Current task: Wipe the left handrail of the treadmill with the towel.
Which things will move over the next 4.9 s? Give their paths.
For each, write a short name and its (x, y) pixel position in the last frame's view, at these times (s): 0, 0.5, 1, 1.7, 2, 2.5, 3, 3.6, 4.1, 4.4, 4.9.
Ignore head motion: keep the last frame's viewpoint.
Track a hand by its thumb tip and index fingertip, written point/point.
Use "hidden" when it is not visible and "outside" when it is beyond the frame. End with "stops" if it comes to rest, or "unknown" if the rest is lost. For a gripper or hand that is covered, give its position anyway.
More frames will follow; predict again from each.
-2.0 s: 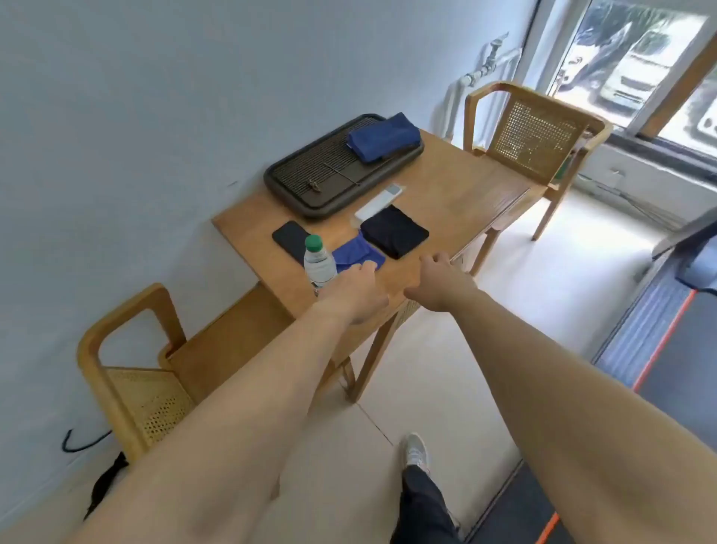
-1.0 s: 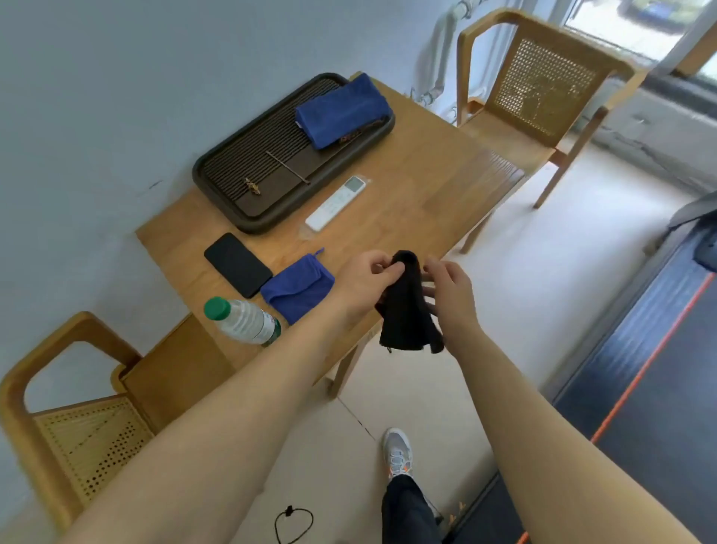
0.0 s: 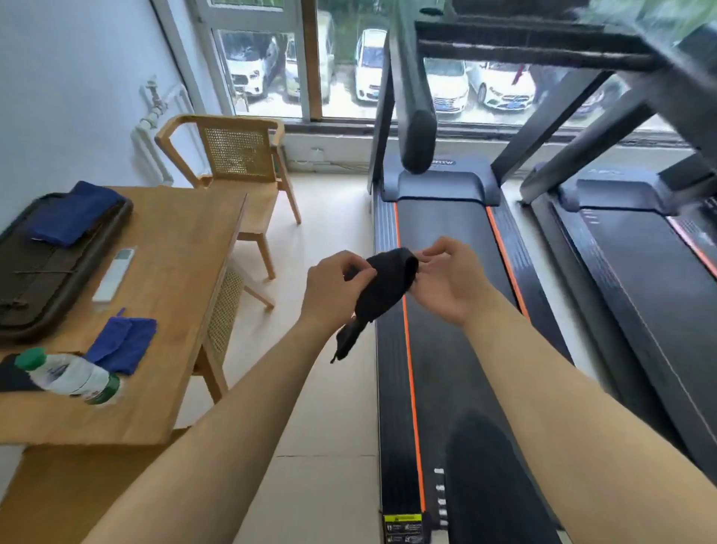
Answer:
black towel: (381, 286) (568, 211) (652, 65) outside (437, 31) (412, 66) (418, 79) (420, 94) (424, 112) (420, 112) (427, 100)
left hand: (372, 270)/(373, 273) (545, 186)/(540, 201) (638, 51)/(629, 55) outside (427, 48)/(419, 77) (406, 59)/(406, 64) (412, 70)/(402, 81) (412, 88)/(405, 94) (405, 110)/(408, 120) (406, 142)/(401, 139) (411, 91)/(416, 109)
right hand: (418, 257)/(404, 253) (573, 198)/(559, 187) (615, 68)/(621, 49) outside (446, 86)/(439, 98) (410, 59)/(414, 74) (415, 70)/(418, 90) (422, 79)/(422, 93) (424, 134)/(434, 138) (425, 112)/(427, 118) (427, 94)/(418, 91)

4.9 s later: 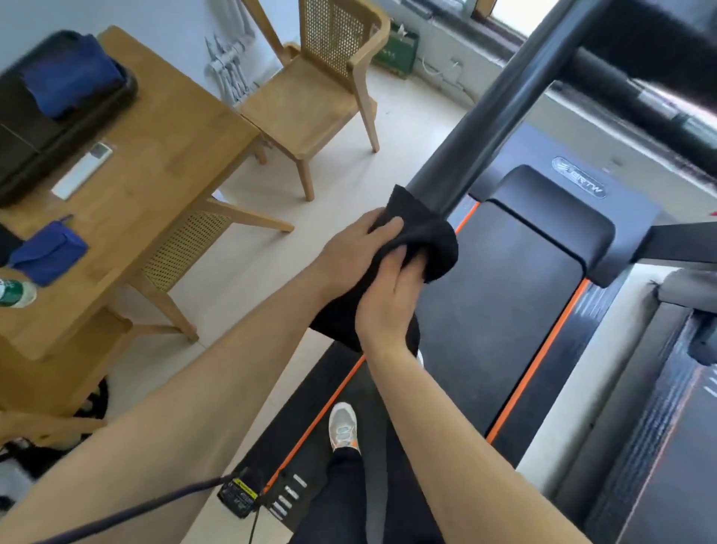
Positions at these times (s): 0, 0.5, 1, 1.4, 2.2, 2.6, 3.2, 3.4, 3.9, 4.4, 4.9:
black towel: (375, 267) (421, 229) (478, 139) (475, 145) (557, 42) (584, 17) outside outside outside outside outside
left hand: (394, 212)/(405, 231) (435, 158)/(435, 161) (539, 43)/(504, 102) (495, 80)/(480, 117) outside/(567, 16) outside outside outside outside outside outside
right hand: (400, 246)/(399, 224) (460, 197)/(443, 204) (541, 85)/(510, 101) (518, 93)/(550, 89) outside outside outside outside outside outside outside

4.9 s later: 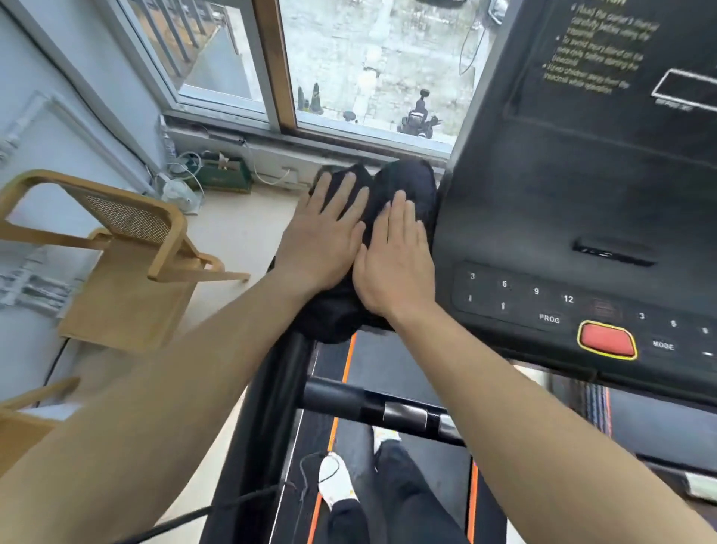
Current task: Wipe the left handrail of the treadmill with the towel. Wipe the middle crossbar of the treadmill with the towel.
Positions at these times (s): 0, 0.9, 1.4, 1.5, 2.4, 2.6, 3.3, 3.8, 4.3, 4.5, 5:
black towel: (351, 275) (355, 296) (344, 284) (353, 296) (359, 287) (358, 294) (348, 315) (350, 339) (333, 396) (347, 458) (371, 420)
left hand: (355, 222)/(351, 197) (358, 253)/(329, 193) (363, 239)/(364, 181) (355, 250)/(348, 190) (372, 235)/(366, 178) (372, 237)/(372, 196) (362, 261)/(354, 221) (335, 335)/(328, 286) (306, 396)/(308, 376) (323, 425)/(311, 418) (351, 411)/(350, 372)
right hand: (366, 243)/(391, 207) (377, 286)/(386, 267) (368, 300)/(370, 289) (392, 291)/(388, 282) (392, 287)/(407, 278) (383, 307)/(399, 267) (363, 305)/(402, 257) (358, 375)/(390, 318) (366, 395)/(357, 384) (384, 453)/(366, 451) (384, 428)/(389, 403)

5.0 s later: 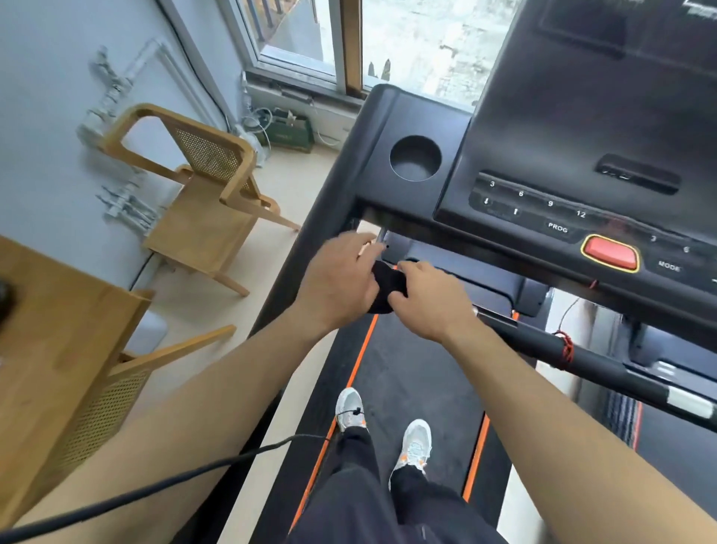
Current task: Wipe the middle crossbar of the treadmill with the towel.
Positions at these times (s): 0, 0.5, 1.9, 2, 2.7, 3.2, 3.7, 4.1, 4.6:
black towel: (385, 286) (377, 309) (404, 324) (417, 302) (447, 314) (476, 327) (494, 332) (494, 347) (510, 338)
left hand: (370, 272)/(374, 245) (363, 299)/(368, 283) (397, 319)/(396, 304) (407, 304)/(406, 291) (434, 311)/(436, 304) (460, 317)/(466, 312) (480, 326)/(483, 320) (507, 358)/(500, 335) (492, 342)/(491, 319)
right hand: (395, 291)/(403, 281) (382, 310)/(384, 298) (416, 321)/(423, 310) (427, 313)/(433, 299) (460, 318)/(461, 309) (495, 330)/(494, 325) (513, 339)/(510, 332) (516, 357)/(518, 340) (519, 354)/(537, 336)

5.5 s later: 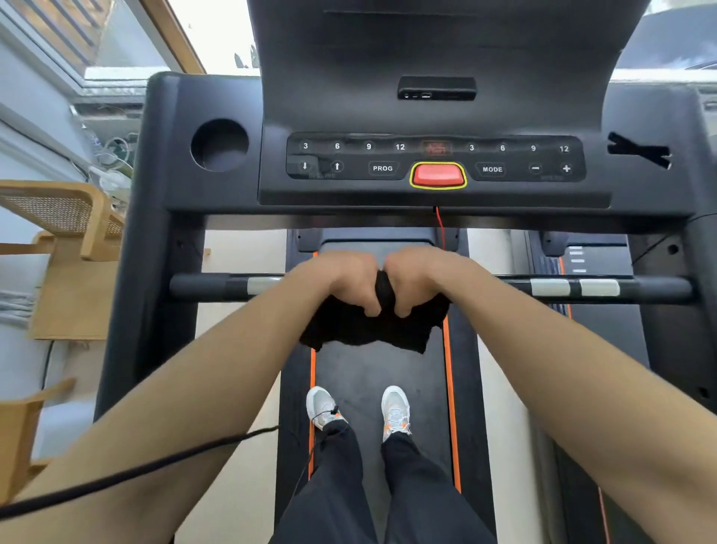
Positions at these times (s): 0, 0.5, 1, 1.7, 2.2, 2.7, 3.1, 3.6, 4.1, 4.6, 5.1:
black towel: (381, 320) (381, 292) (380, 291) (431, 309) (527, 296) (490, 291) (491, 318) (489, 289) (502, 289) (522, 287) (539, 289)
left hand: (374, 312)/(364, 298) (366, 289)/(369, 284) (377, 299)/(375, 275) (414, 311)/(415, 294) (514, 312)/(495, 258) (475, 300)/(475, 280) (476, 314)/(477, 298) (472, 297)/(471, 290) (480, 286)/(486, 283) (510, 292)/(508, 281) (527, 296)/(523, 283)
right hand: (404, 311)/(402, 300) (404, 291)/(396, 285) (397, 297)/(393, 275) (434, 307)/(421, 280) (563, 257)/(579, 257) (505, 319)/(507, 288) (501, 314)/(493, 300) (497, 296)/(503, 288) (517, 292)/(519, 282) (530, 299)/(538, 284) (545, 300)/(555, 286)

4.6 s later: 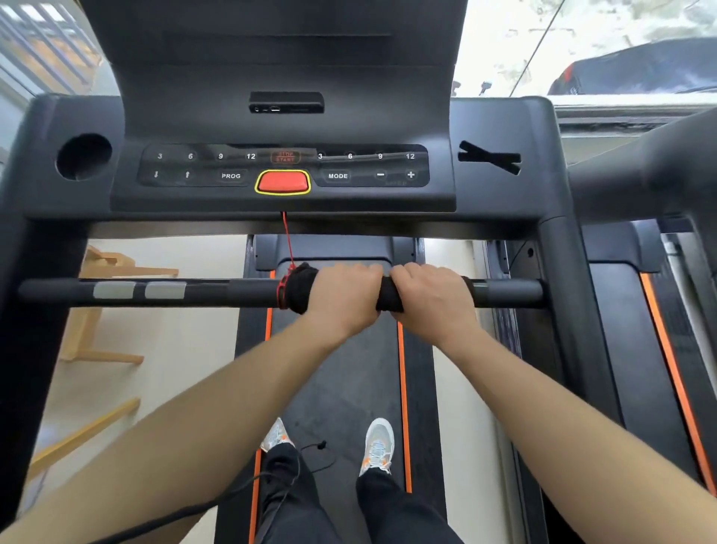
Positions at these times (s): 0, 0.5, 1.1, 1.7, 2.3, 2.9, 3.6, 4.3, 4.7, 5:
black towel: (387, 293) (404, 295) (422, 295) (446, 292) (468, 296) (473, 300) (474, 296) (453, 328) (458, 291) (450, 318)
left hand: (373, 297)/(371, 287) (391, 302)/(389, 288) (409, 296)/(410, 284) (429, 297)/(430, 286) (447, 298)/(449, 292) (467, 294)/(463, 286) (456, 297)/(459, 291) (475, 317)/(466, 308) (474, 309)/(466, 292) (446, 289)/(453, 266)
right hand: (398, 305)/(402, 289) (412, 305)/(419, 292) (436, 305)/(437, 291) (471, 300)/(465, 292) (492, 290)/(483, 290) (505, 306)/(490, 294) (499, 293)/(488, 291) (491, 320)/(484, 308) (471, 321)/(479, 281) (480, 338)/(483, 291)

